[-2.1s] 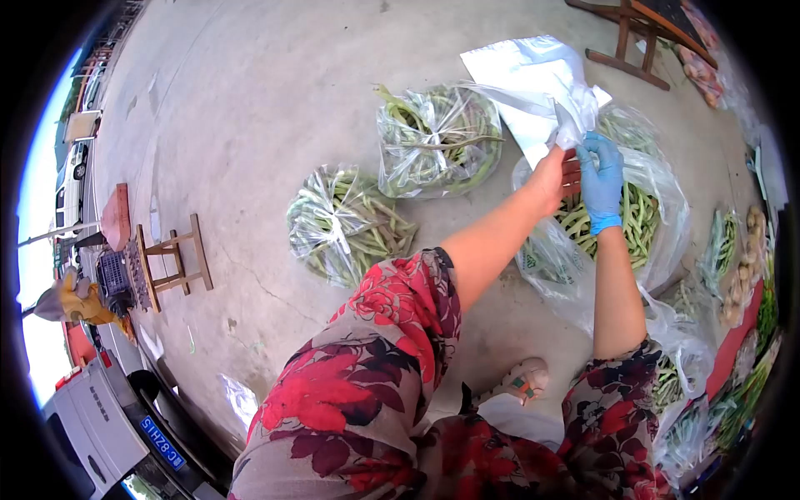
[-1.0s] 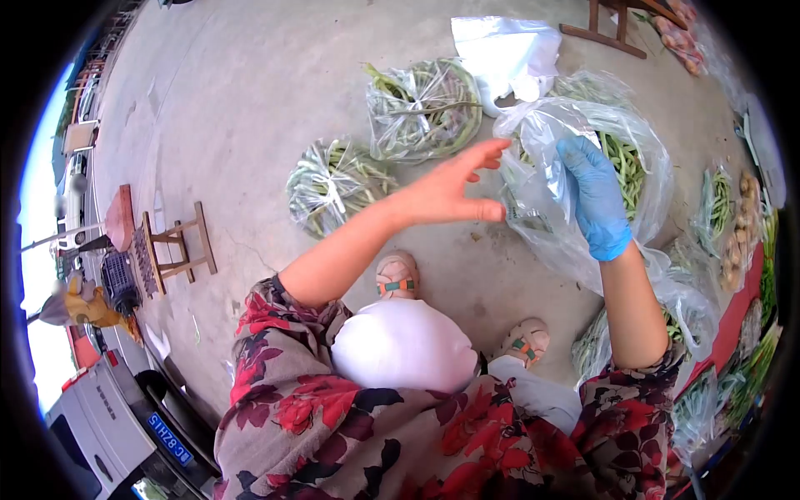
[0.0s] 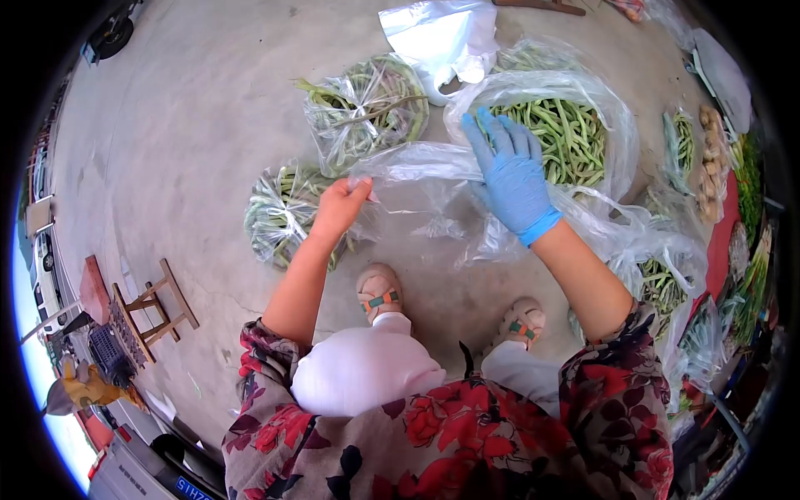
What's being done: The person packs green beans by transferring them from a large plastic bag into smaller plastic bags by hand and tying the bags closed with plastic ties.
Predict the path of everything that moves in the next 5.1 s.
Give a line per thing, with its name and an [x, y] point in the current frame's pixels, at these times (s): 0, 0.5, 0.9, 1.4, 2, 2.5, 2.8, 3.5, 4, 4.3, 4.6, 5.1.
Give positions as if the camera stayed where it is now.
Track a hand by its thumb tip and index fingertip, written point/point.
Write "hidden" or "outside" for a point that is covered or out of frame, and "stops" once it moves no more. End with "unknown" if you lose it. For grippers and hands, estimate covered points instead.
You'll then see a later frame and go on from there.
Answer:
small clear plastic bag: [428, 194] [406, 217] [418, 198] [418, 217] [455, 223] [440, 198] [441, 198] [440, 201] [448, 202] [443, 204] [438, 211] [431, 225]
handful of green beans: hidden hidden hidden hidden hidden hidden [576, 107] [575, 131] [557, 126] [557, 123] [541, 122] [562, 126]
left hand: [369, 182]/[367, 195] [373, 181]/[357, 166] [399, 224]/[386, 211] [397, 214]/[382, 159] [447, 176]/[455, 164] [420, 154]/[425, 146] [420, 150]/[423, 145] [426, 151]/[429, 147] [437, 151]/[439, 148] [430, 151]/[433, 147] [422, 154]/[424, 152] [420, 175]/[414, 176]
right hand: [479, 178]/[475, 132] [424, 231]/[412, 213] [402, 251]/[397, 215] [443, 248]/[434, 211] [553, 171]/[581, 118] [558, 127]/[582, 90] [567, 123]/[589, 108] [574, 145]/[588, 148] [553, 140]/[575, 133] [550, 138]/[577, 130] [543, 147]/[562, 130] [564, 149]/[581, 128]

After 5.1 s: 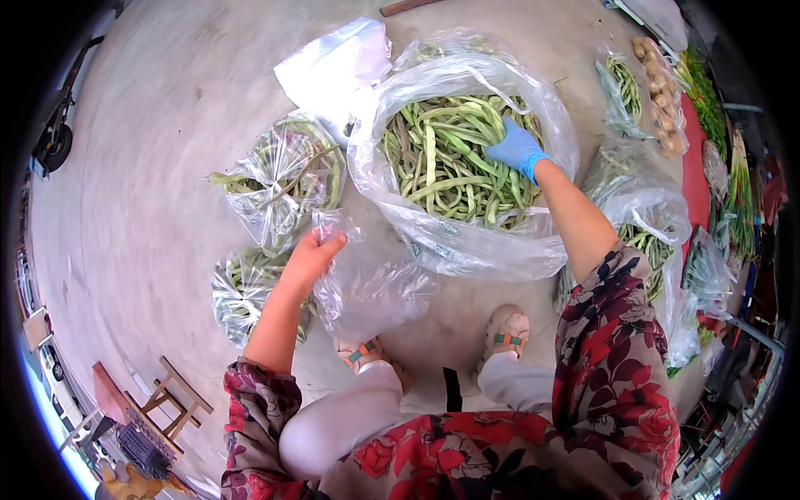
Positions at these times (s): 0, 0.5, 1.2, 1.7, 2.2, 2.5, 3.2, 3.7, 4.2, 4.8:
small clear plastic bag: [371, 281] [353, 274] [352, 295] [338, 302] [306, 303] [310, 312] [298, 313] [289, 315] [324, 302] [325, 299]
handful of green beans: [481, 125] [571, 119] [544, 140] [368, 196] [319, 313] [318, 300] [308, 293] [300, 295] [366, 292] [344, 287]
thin brownish bean pod: hidden hidden hidden hidden [290, 269] [290, 269] [290, 269] [290, 269] [290, 269] [323, 249]
left hand: [344, 237]/[341, 238] [299, 238]/[312, 240] [297, 266]/[289, 246] [293, 261]/[294, 249] [269, 261]/[284, 253] [276, 266]/[278, 249] [262, 291]/[274, 264] [250, 294]/[265, 268] [247, 274]/[274, 256] [251, 276]/[267, 264]
right hand: [489, 150]/[504, 119] [565, 136]/[568, 99] [564, 162]/[535, 149] [365, 242]/[356, 203] [350, 316]/[329, 285] [344, 310]/[330, 279] [329, 302]/[322, 271] [321, 300]/[310, 278] [386, 291]/[391, 277] [359, 225]/[361, 227]

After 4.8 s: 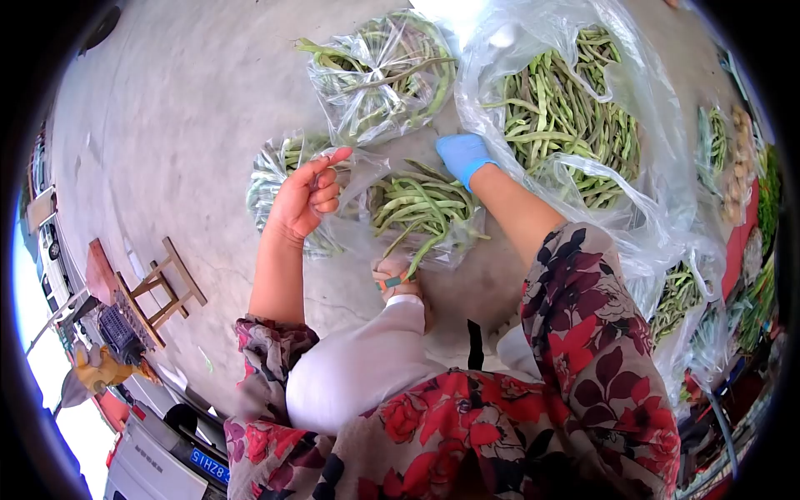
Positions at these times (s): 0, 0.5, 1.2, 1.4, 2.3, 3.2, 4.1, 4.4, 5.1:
small clear plastic bag: [406, 212] [410, 213] [410, 218] [413, 217] [492, 208] [498, 170] [505, 178] [512, 190] [501, 225]
handful of green beans: [420, 206] [420, 206] [412, 201] [459, 195] stops
handful of green beans: hidden hidden hidden hidden hidden hidden [607, 96] [629, 127] [686, 164]
thin brownish bean pod: [442, 156] [441, 199] hidden hidden hidden hidden hidden hidden hidden
left hand: [325, 161]/[347, 154] [333, 146]/[355, 142] [334, 143]/[356, 139] [325, 147]/[348, 142] [429, 150]/[419, 158] [542, 85]/[545, 81] [505, 78]/[503, 82] [497, 96]/[495, 100] [414, 166]/[434, 124]
right hand: [449, 148]/[449, 150] [481, 203]/[481, 202] [437, 211]/[436, 198] [492, 232]/[490, 222] [583, 239]/[568, 214] [597, 75]/[609, 61] [606, 94]/[604, 77] [626, 140]/[619, 114] [674, 169]/[669, 142]

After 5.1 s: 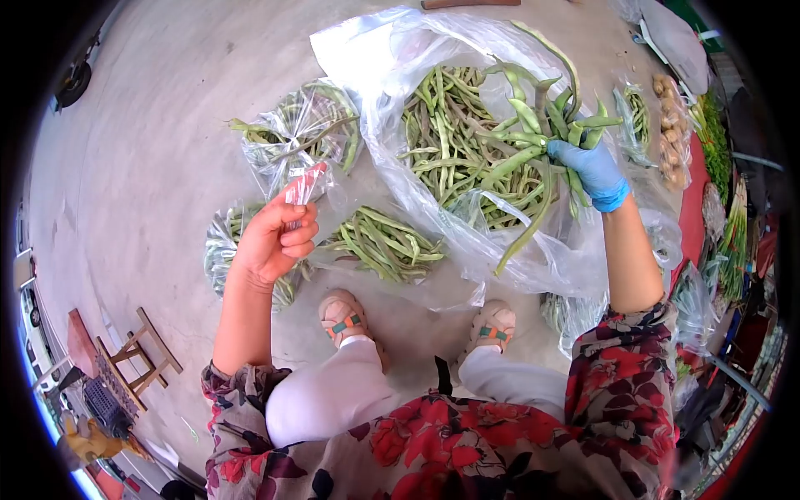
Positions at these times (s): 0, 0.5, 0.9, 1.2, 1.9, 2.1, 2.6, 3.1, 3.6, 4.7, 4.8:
small clear plastic bag: [385, 244] [358, 256] [336, 245] [334, 234] [338, 230] [329, 230] [332, 245] [336, 236] [335, 239] [362, 233] [360, 234]
handful of green beans: [548, 131] [493, 131] [355, 243] [351, 225] [346, 230] [346, 230] hidden hidden hidden hidden hidden
long green bean pod: hidden hidden [403, 216] [403, 216] [403, 216] [403, 216] [403, 216] [403, 216] [403, 216] [426, 188] [391, 192]
short green bean piece: hidden hidden hidden hidden [366, 245] [351, 260] [336, 288] [336, 288] [336, 288] [458, 191] [437, 191]
left hand: [300, 209]/[318, 174] [276, 207]/[295, 191] [271, 208]/[290, 188] [270, 202]/[283, 190] [262, 197]/[285, 178] [260, 198]/[272, 190] [267, 191]/[291, 172] [268, 187]/[285, 175] [267, 176]/[279, 178] [274, 198]/[301, 177] [273, 195]/[300, 173]
right hand: [551, 144]/[544, 123] [522, 137]/[502, 119] [375, 255]/[367, 228] [352, 230]/[368, 204] [368, 286]/[354, 280] [375, 265]/[368, 255] [342, 228]/[337, 227] [371, 198]/[381, 192] [407, 294]/[405, 289] [470, 179]/[465, 170] [448, 190]/[447, 181]

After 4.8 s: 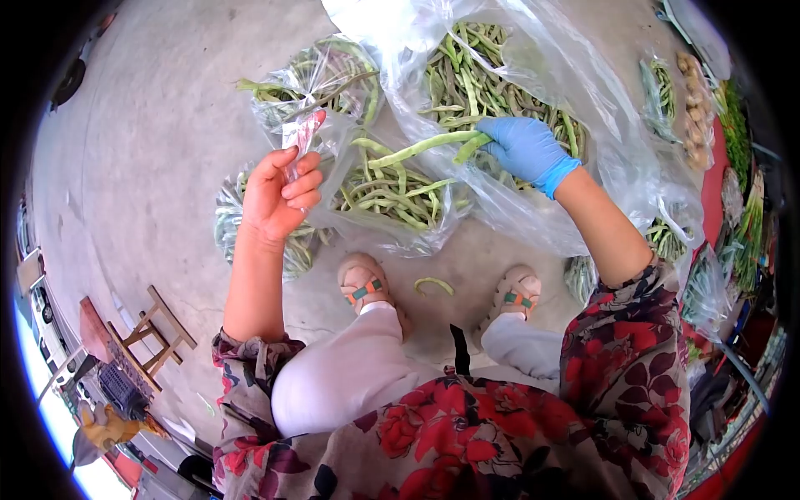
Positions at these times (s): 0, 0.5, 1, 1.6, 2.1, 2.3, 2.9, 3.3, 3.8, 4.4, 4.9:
small clear plastic bag: [390, 191] [372, 190] [384, 190] [394, 214] [416, 216] [417, 210] [421, 226] [442, 217] [450, 207] [451, 188] [448, 176]
long green bean pod: [425, 145] [366, 186] hidden hidden hidden hidden hidden hidden hidden hidden hidden
short green bean piece: [471, 147] [483, 160] hidden hidden hidden hidden hidden hidden hidden hidden hidden
slender green bean pod: hidden hidden [477, 193] [477, 193] [477, 193] [486, 192] [438, 193] [464, 139] [575, 96] hidden hidden
left hand: [290, 150]/[320, 126] [274, 154]/[305, 126] [276, 153]/[306, 125] [255, 162]/[291, 132] [308, 183]/[337, 161] [312, 176]/[342, 155] [429, 200]/[437, 176] [411, 181]/[423, 188] [386, 122]/[410, 113] [404, 97]/[422, 99] [402, 99]/[417, 102]
right hand: [484, 147]/[481, 137] [423, 242]/[401, 183] [456, 240]/[448, 236] [510, 281]/[510, 276] [494, 264]/[506, 263] [495, 178]/[492, 176] [451, 198]/[448, 187] [447, 156]/[435, 160] [561, 106]/[546, 90] [510, 86]/[495, 62] [478, 51]/[505, 34]

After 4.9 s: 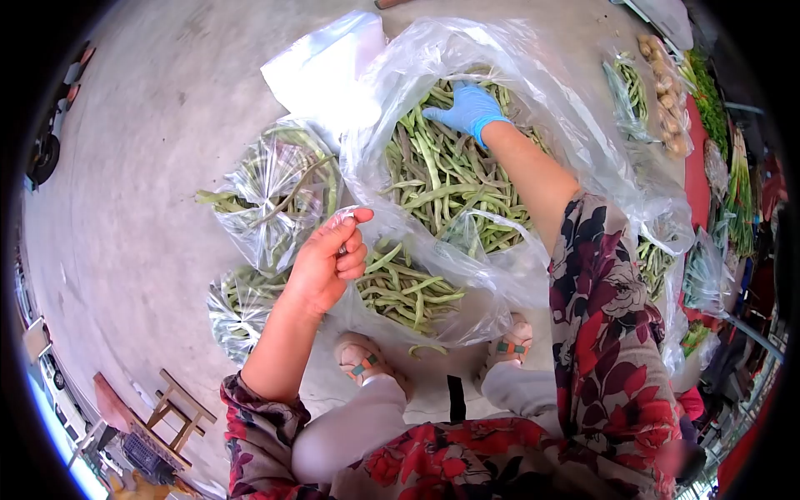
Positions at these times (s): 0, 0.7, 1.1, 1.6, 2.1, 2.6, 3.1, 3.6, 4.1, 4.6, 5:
small clear plastic bag: [410, 294] [410, 280] [399, 294] [398, 304] [405, 333] [384, 338] [372, 334] [373, 347] [349, 332] [334, 292] [345, 293]
handful of green beans: hidden [412, 130] [422, 144] [448, 135] [515, 178] [582, 282] [391, 267] [358, 295] [358, 279] [349, 271] [349, 271]
left hand: [350, 220]/[366, 216] [350, 209]/[362, 205] [344, 224]/[356, 220] [337, 233]/[352, 228] [337, 268]/[359, 262] [299, 268]/[318, 258] [272, 247]/[292, 242] [272, 264]/[304, 234] [266, 289]/[309, 255] [214, 243]/[256, 207] [226, 244]/[255, 210]
right hand: [428, 113]/[454, 82] [407, 138]/[431, 95] [431, 169]/[440, 114] [462, 152]/[459, 116] [542, 219]/[526, 167] [566, 296]/[508, 188] [411, 303]/[378, 255] [383, 316]/[366, 278] [339, 257]/[345, 247] [390, 272]/[388, 253] [448, 335]/[446, 327]

